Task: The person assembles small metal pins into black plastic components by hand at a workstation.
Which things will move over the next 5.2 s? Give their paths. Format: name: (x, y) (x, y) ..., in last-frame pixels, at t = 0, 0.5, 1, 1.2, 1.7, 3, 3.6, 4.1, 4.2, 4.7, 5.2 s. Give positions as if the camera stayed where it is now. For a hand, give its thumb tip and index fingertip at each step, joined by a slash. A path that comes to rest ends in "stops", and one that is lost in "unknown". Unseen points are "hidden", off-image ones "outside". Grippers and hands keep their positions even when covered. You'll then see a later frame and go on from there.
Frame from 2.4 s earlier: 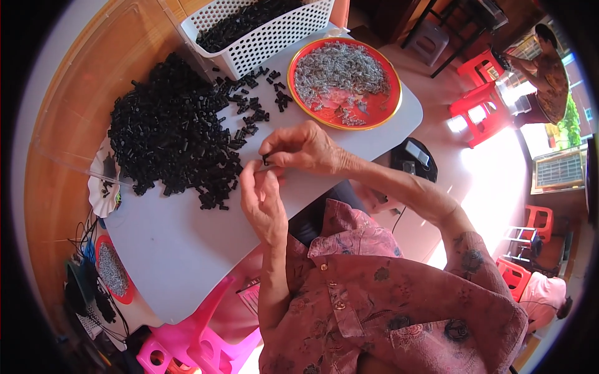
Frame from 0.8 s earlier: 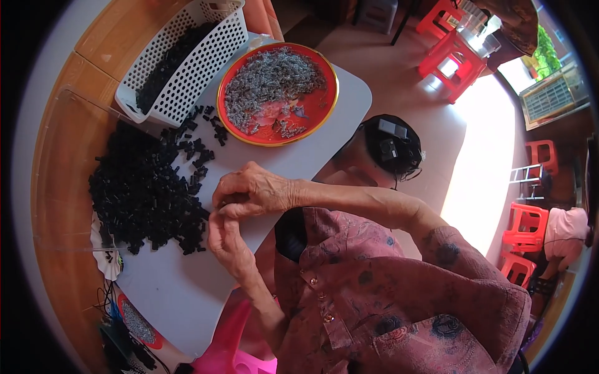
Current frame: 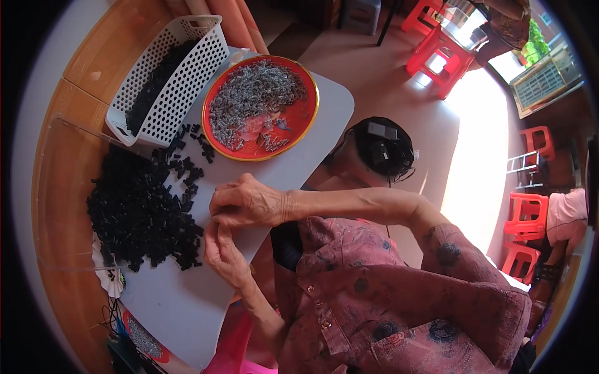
small black plastic insert: hidden hidden hidden hidden hidden hidden (222, 202) (223, 208) (223, 209) (228, 216) (226, 216)
left hand: (219, 225)/(218, 219) (221, 224)/(226, 222) (226, 224)/(227, 217) (227, 223)/(226, 217) (229, 221)/(229, 218) (230, 221)/(230, 216) (225, 223)/(226, 217) (222, 225)/(224, 218) stops
right hand: (223, 219)/(222, 212) (309, 105)/(307, 102) (233, 193)/(226, 190) (224, 211)/(219, 208) (227, 216)/(220, 214) (212, 167)/(211, 165) (231, 202)/(222, 201) (231, 207)/(224, 203) (231, 207)/(224, 203) (232, 202)/(223, 201) (245, 214)/(233, 212)

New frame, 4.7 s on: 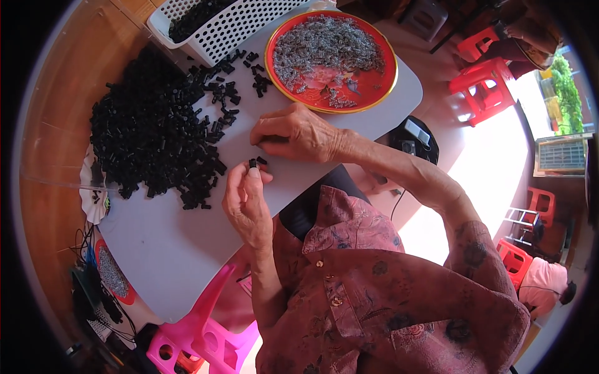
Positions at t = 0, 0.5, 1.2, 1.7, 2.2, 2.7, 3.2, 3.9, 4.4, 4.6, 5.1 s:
left hand: (252, 170)/(255, 163) (247, 171)/(251, 163) (254, 170)/(256, 162) (253, 169)/(255, 161) (255, 169)/(254, 160) (254, 170)/(253, 160) (254, 170)/(256, 160) (247, 167)/(249, 158) (244, 167)/(250, 161) (247, 171)/(248, 163) (239, 169)/(251, 159)
right hand: (270, 148)/(260, 143) (280, 164)/(268, 158) (265, 155)/(253, 151) (258, 153)/(248, 150) (258, 152)/(250, 149) (259, 154)/(255, 151) (259, 159)/(255, 155) (258, 171)/(238, 151) (259, 173)/(242, 149) (258, 176)/(243, 153) (258, 170)/(245, 148)

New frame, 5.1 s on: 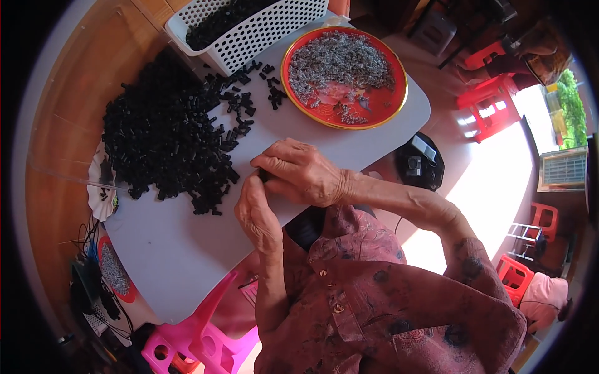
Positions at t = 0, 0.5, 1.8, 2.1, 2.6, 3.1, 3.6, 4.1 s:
left hand: (251, 180)/(262, 170) (252, 184)/(271, 178) (266, 178)/(262, 168) (267, 178)/(260, 169) (267, 179)/(266, 171) (269, 177)/(267, 168) (264, 180)/(261, 171) (273, 177)/(271, 168)
right hand: (269, 181)/(258, 159) (236, 45)/(238, 36) (271, 166)/(267, 163) (275, 167)/(274, 161) (346, 91)/(337, 89) (328, 106)/(324, 102) (278, 156)/(272, 157) (283, 161)/(273, 155)

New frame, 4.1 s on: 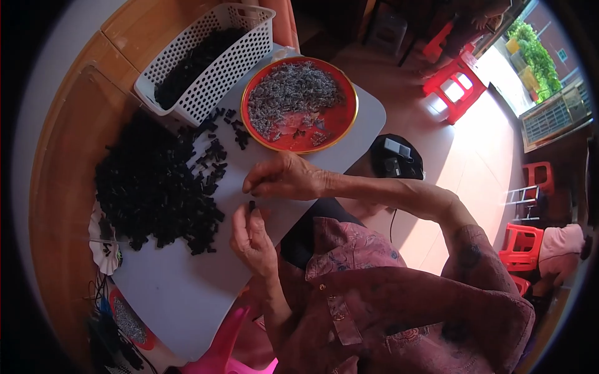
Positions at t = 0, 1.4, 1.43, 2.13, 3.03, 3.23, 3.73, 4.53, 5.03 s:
small black plastic insert: hidden hidden hidden hidden hidden hidden hidden (233, 191) (252, 205)
left hand: (253, 211)/(250, 203) (242, 216)/(238, 203) (242, 215)/(238, 203) (244, 212)/(241, 208) (258, 213)/(258, 208) (262, 214)/(261, 209) (263, 214)/(261, 209) (253, 212)/(252, 207) (249, 216)/(248, 208)
right hand: (259, 195)/(249, 192) (247, 209)/(243, 203) (247, 208)/(243, 203) (249, 205)/(246, 201) (225, 104)/(220, 104) (229, 108)/(227, 109) (223, 117)/(220, 119) (243, 189)/(235, 187) (259, 210)/(254, 204)

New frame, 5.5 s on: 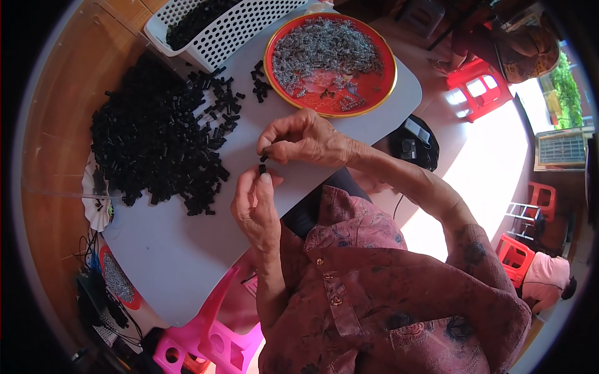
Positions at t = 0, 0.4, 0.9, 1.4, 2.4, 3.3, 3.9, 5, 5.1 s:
left hand: (262, 176)/(263, 167) (264, 175)/(264, 168) (268, 176)/(267, 167) (271, 174)/(268, 166) (251, 172)/(256, 165) (250, 177)/(269, 174) (255, 176)/(270, 174) (257, 175)/(248, 164) (257, 175)/(249, 164)
right hand: (270, 155)/(263, 154) (269, 163)/(259, 162) (274, 164)/(268, 164) (275, 165)/(265, 160) (269, 183)/(256, 160) (210, 16)/(221, 3) (248, 75)/(247, 73) (268, 156)/(257, 156) (268, 157)/(258, 156)

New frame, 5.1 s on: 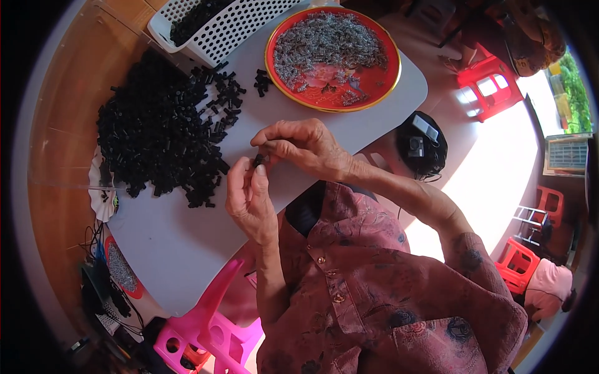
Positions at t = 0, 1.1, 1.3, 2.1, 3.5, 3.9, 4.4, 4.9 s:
left hand: (257, 168)/(249, 157) (258, 170)/(246, 159) (263, 168)/(248, 156) (258, 168)/(260, 162) (260, 167)/(261, 163) (260, 168)/(261, 163) (264, 167)/(263, 161) (269, 166)/(267, 159)
right hand: (268, 150)/(258, 149) (261, 167)/(256, 154) (262, 165)/(259, 155) (314, 74)/(313, 69) (327, 67)/(323, 64) (329, 67)/(324, 65) (322, 71)/(323, 68) (273, 151)/(266, 150)

